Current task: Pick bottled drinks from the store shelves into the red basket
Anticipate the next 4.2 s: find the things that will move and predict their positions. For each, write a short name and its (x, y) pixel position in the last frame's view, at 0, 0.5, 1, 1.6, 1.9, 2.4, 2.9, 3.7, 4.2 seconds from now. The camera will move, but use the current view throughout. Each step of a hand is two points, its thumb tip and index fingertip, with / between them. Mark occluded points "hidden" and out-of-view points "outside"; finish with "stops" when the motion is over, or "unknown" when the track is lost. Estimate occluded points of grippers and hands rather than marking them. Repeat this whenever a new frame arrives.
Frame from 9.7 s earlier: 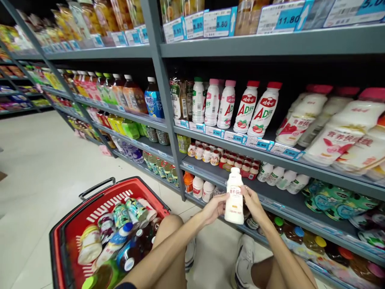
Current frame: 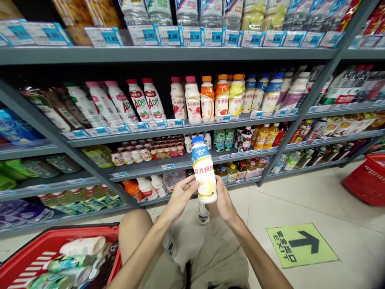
blue and white drink bottle with blue cap: (205, 170) (233, 146) (288, 75) (268, 89) (268, 91) (266, 92) (270, 90) stops
left hand: (200, 180)/(204, 172) (225, 162)/(223, 154) (272, 95)/(266, 92) (255, 101)/(255, 100) (253, 104)/(252, 102) (255, 109)/(252, 104) (258, 106)/(256, 102) (251, 113)/(251, 116) (251, 113)/(252, 116)
right hand: (219, 179)/(206, 174) (229, 162)/(228, 150) (271, 97)/(275, 84) (258, 102)/(262, 93) (271, 102)/(269, 98) (268, 104)/(274, 97) (269, 104)/(273, 98) (265, 109)/(265, 111) (266, 109)/(265, 112)

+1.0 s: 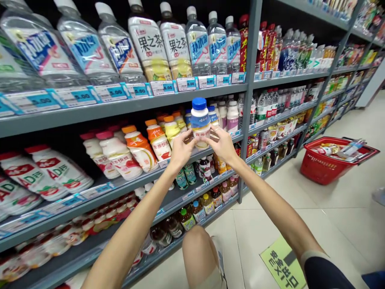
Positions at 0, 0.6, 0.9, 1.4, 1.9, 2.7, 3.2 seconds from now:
left hand: (203, 135)/(200, 129) (199, 135)/(199, 133) (198, 136)/(198, 134) (203, 140)/(199, 135) (203, 138)/(201, 134) (198, 146)/(200, 148) (198, 147)/(200, 149)
right hand: (201, 138)/(204, 123) (201, 135)/(202, 126) (212, 133)/(210, 129) (213, 133)/(216, 125) (213, 133)/(216, 126) (210, 140)/(211, 142) (210, 141)/(212, 143)

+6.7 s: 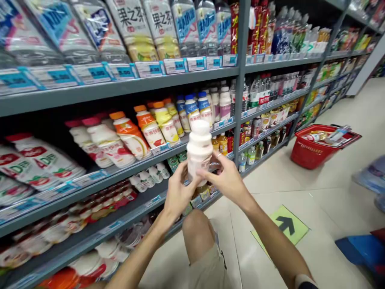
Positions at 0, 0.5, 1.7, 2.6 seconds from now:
white drink bottle with white cap: (200, 154) (224, 99) (217, 109) (216, 109)
left hand: (204, 175)/(197, 161) (214, 126)/(214, 121) (196, 128)/(190, 127) (215, 124)/(214, 127)
right hand: (197, 171)/(202, 150) (219, 105)/(225, 98) (217, 111)/(220, 110) (224, 121)/(223, 122)

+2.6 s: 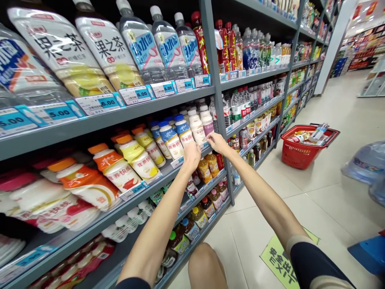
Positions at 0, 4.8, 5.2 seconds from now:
right hand: (208, 140)/(206, 141) outside unknown

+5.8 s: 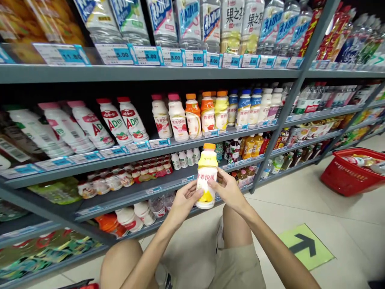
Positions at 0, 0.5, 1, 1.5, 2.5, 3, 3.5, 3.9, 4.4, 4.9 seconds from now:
yellow and white drink bottle with orange cap: (207, 177) (239, 140) (254, 112) (250, 100) (237, 108) (235, 112) (235, 111) (237, 108) stops
left hand: (206, 190)/(206, 178) (238, 149)/(229, 144) (255, 121)/(243, 108) (242, 106)/(243, 98) (232, 125)/(232, 114) (236, 133)/(234, 130) (236, 132)/(232, 128) (225, 129)/(225, 131) (238, 129)/(237, 128) (239, 126)/(238, 127)
right hand: (208, 181)/(207, 168) (239, 146)/(240, 132) (256, 118)/(251, 106) (249, 107)/(250, 93) (235, 116)/(237, 107) (229, 91)/(233, 94) (234, 92)/(235, 92) (248, 123)/(244, 123) (246, 125)/(244, 125) (248, 124)/(246, 126)

